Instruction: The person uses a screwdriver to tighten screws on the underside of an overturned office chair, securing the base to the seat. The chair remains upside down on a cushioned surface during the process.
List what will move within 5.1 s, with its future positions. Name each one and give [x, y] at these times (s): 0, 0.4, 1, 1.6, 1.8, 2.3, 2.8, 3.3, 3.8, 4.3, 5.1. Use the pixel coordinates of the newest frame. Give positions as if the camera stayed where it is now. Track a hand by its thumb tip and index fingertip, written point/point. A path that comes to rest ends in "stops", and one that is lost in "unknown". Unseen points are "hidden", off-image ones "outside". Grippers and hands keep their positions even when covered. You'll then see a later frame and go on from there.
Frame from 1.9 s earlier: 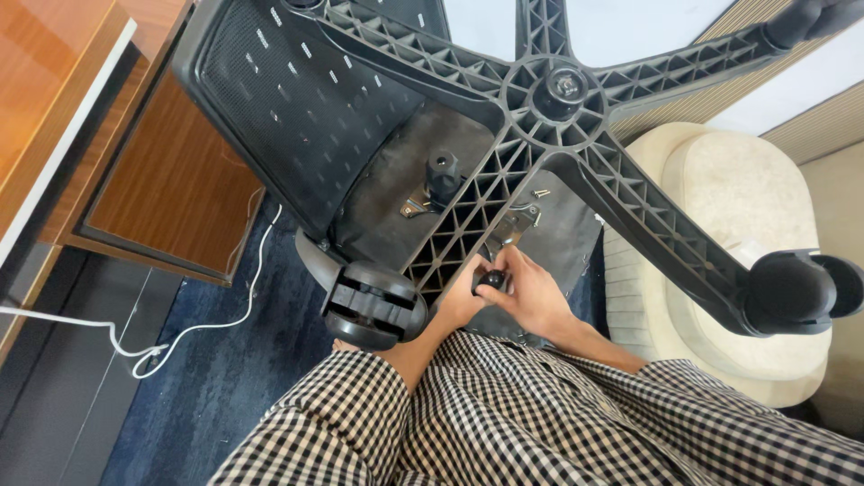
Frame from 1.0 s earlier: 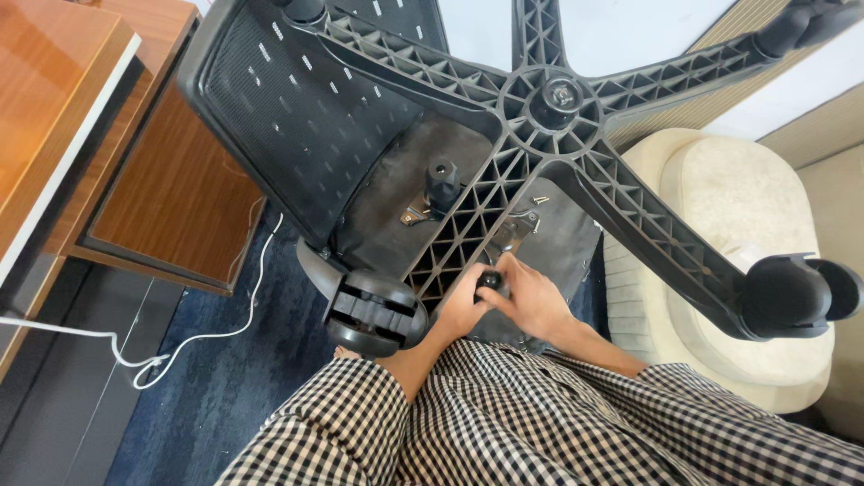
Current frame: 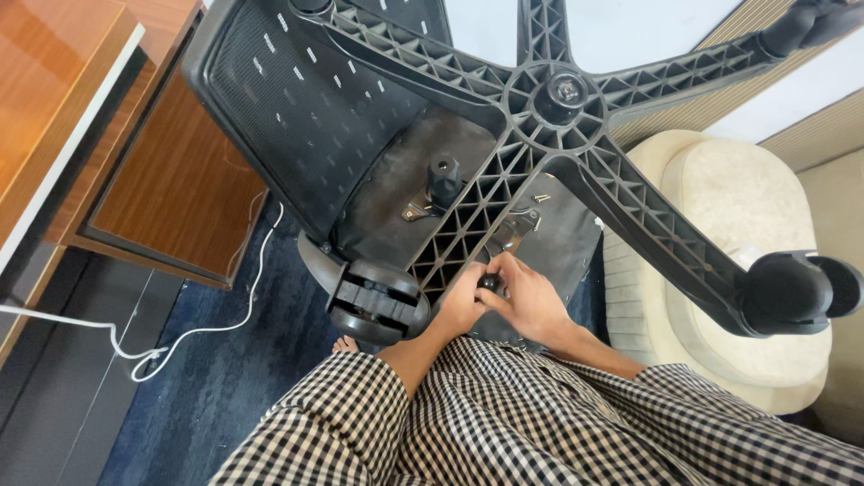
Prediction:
left hand: [496, 300]/[493, 276] [495, 306]/[488, 274] [490, 298]/[484, 275] [492, 307]/[488, 277] [489, 294]/[486, 262] [496, 285]/[488, 259] [496, 281]/[489, 255] [494, 287]/[488, 265] stops
right hand: [482, 293]/[494, 269] [482, 293]/[486, 272] [483, 294]/[485, 272] [481, 292]/[490, 269] [483, 294]/[479, 266] [487, 281]/[484, 257] [484, 281]/[486, 256] [488, 290]/[486, 266] [489, 289]/[490, 262] [477, 288]/[488, 264] [483, 279]/[485, 254]

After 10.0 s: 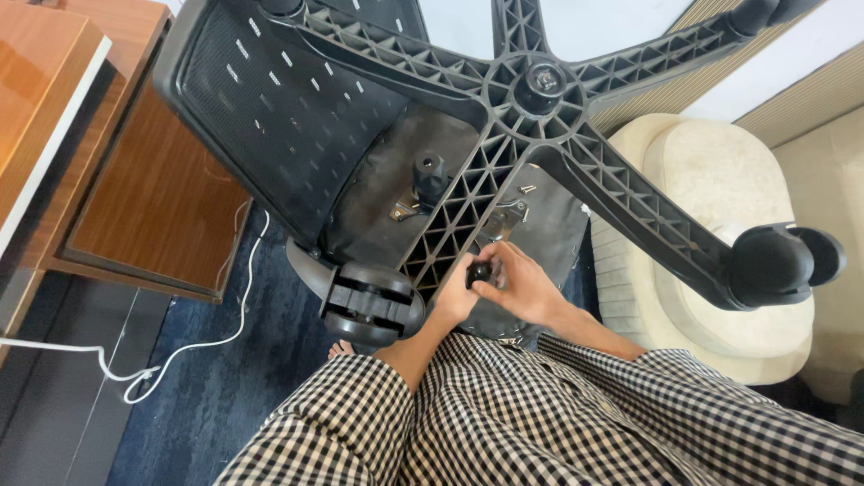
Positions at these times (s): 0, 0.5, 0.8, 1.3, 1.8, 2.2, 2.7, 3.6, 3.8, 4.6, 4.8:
left hand: [489, 282]/[485, 260] [485, 277]/[481, 248] [484, 288]/[478, 264] [479, 282]/[480, 255] [484, 279]/[486, 250] [484, 280]/[477, 249] [483, 267]/[480, 240] [471, 276]/[478, 240] [482, 283]/[479, 258] [476, 278]/[472, 255] [482, 272]/[479, 253]
right hand: [477, 287]/[484, 259] [479, 279]/[481, 248] [476, 285]/[489, 265] [476, 286]/[479, 257] [479, 284]/[491, 258] [475, 281]/[482, 253] [479, 270]/[481, 242] [477, 275]/[475, 245] [472, 280]/[482, 255] [471, 274]/[474, 248] [475, 276]/[472, 240]

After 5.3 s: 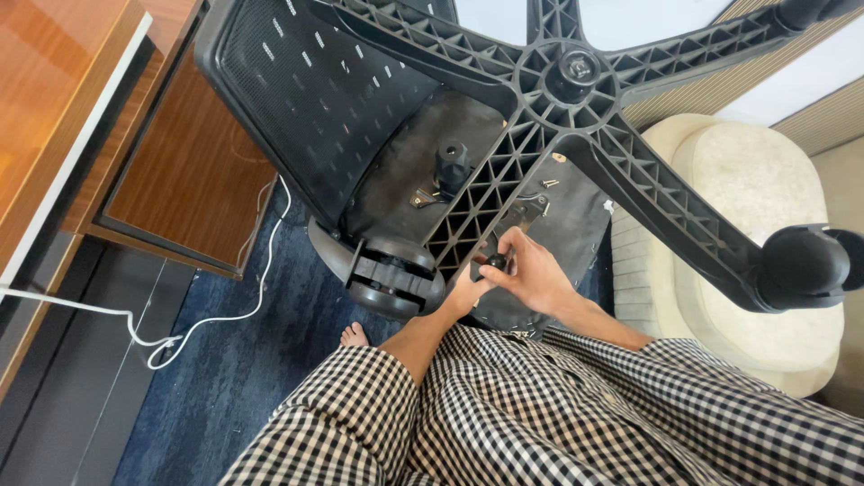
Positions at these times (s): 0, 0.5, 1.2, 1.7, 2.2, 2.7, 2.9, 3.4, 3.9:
black-handled screwdriver: [493, 263] [491, 256] [494, 264] [507, 263] [493, 259] [498, 260] [506, 262] [524, 264] [516, 264]
left hand: [499, 280]/[483, 249] [489, 270]/[487, 244] [501, 286]/[500, 261] [496, 280]/[496, 256] [493, 273]/[497, 240] [493, 276]/[488, 235] [491, 280]/[483, 246] [478, 299]/[466, 298] [441, 315]/[448, 304]
right hand: [485, 272]/[507, 253] [500, 269]/[490, 242] [489, 276]/[503, 251] [497, 272]/[509, 253] [491, 276]/[495, 246] [499, 277]/[493, 249] [516, 267]/[514, 243] [542, 263]/[546, 241] [533, 261]/[535, 240]

